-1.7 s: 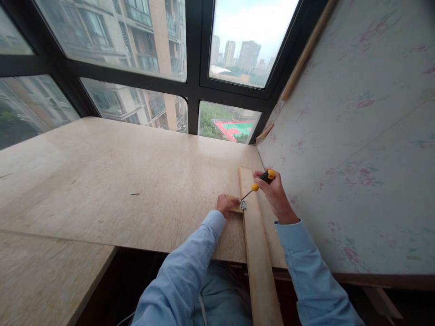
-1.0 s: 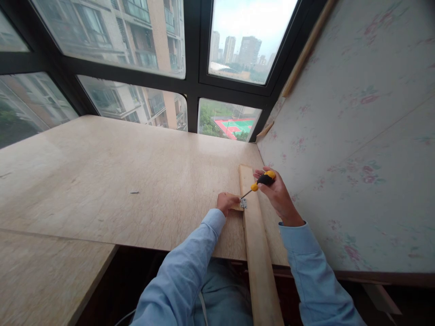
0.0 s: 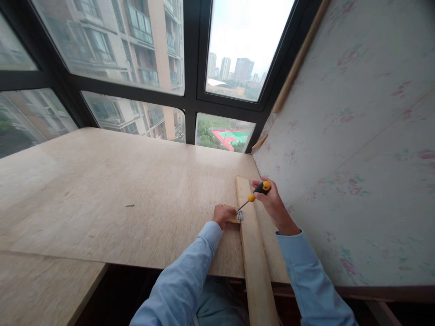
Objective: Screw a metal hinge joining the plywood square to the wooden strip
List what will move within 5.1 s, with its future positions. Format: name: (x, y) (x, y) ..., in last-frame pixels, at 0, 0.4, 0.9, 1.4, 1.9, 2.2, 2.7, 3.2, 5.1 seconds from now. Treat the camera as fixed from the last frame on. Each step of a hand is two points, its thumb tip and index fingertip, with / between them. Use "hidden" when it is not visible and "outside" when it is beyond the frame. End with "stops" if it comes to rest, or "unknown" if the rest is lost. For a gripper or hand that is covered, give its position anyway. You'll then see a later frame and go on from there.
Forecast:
yellow and black screwdriver: (256, 193) (255, 194) (255, 195) (253, 195) (252, 195) (253, 195) (255, 196) (257, 198) (277, 220)
right hand: (254, 188)/(261, 178) (253, 185)/(261, 184) (251, 192)/(259, 188) (252, 193)/(257, 184) (252, 186)/(254, 182) (251, 183)/(259, 184) (254, 184)/(264, 192) (257, 199)/(257, 191) (273, 224)/(287, 222)

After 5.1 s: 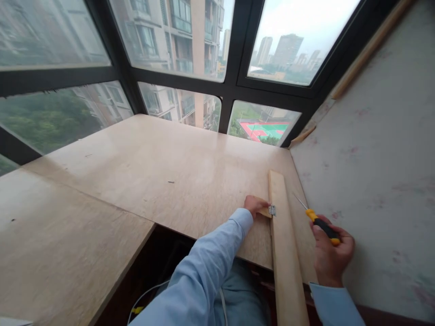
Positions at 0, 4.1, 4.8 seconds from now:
yellow and black screwdriver: (317, 222) (300, 208) (300, 208)
small metal screw: (171, 182) (271, 203) (277, 209)
right hand: (313, 225)/(330, 227) (274, 202)/(271, 202) (277, 211)/(274, 209)

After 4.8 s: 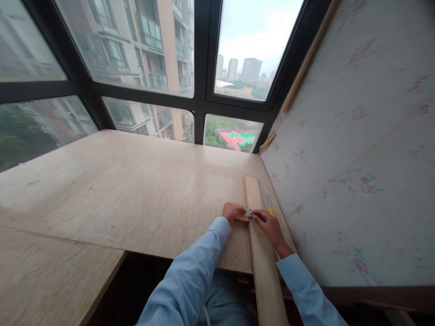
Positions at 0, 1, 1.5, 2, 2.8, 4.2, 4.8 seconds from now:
yellow and black screwdriver: (271, 211) (271, 211) (271, 211) (271, 211) (274, 214) (283, 211) (274, 201)
right hand: (251, 215)/(250, 213) (248, 215)/(243, 215) (251, 215)/(245, 214) (246, 211)/(248, 216) (272, 219)/(273, 214) (273, 208)/(276, 204) (268, 201)/(273, 198)

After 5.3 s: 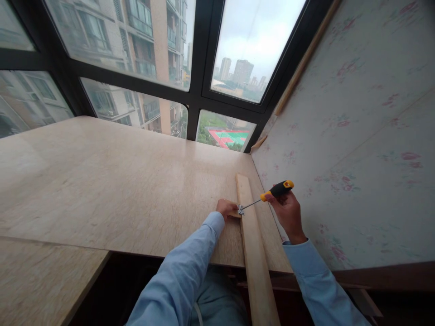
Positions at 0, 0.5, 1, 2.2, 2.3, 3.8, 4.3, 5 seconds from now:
yellow and black screwdriver: (271, 194) (271, 194) (267, 197) (267, 197) (267, 197) (261, 194) stops
right hand: (266, 194)/(272, 188) (269, 195)/(277, 184) (264, 198)/(272, 189) (264, 198)/(272, 191) (264, 199)/(272, 191) (259, 195)/(263, 185) (255, 192)/(263, 186) (258, 191)/(269, 182)

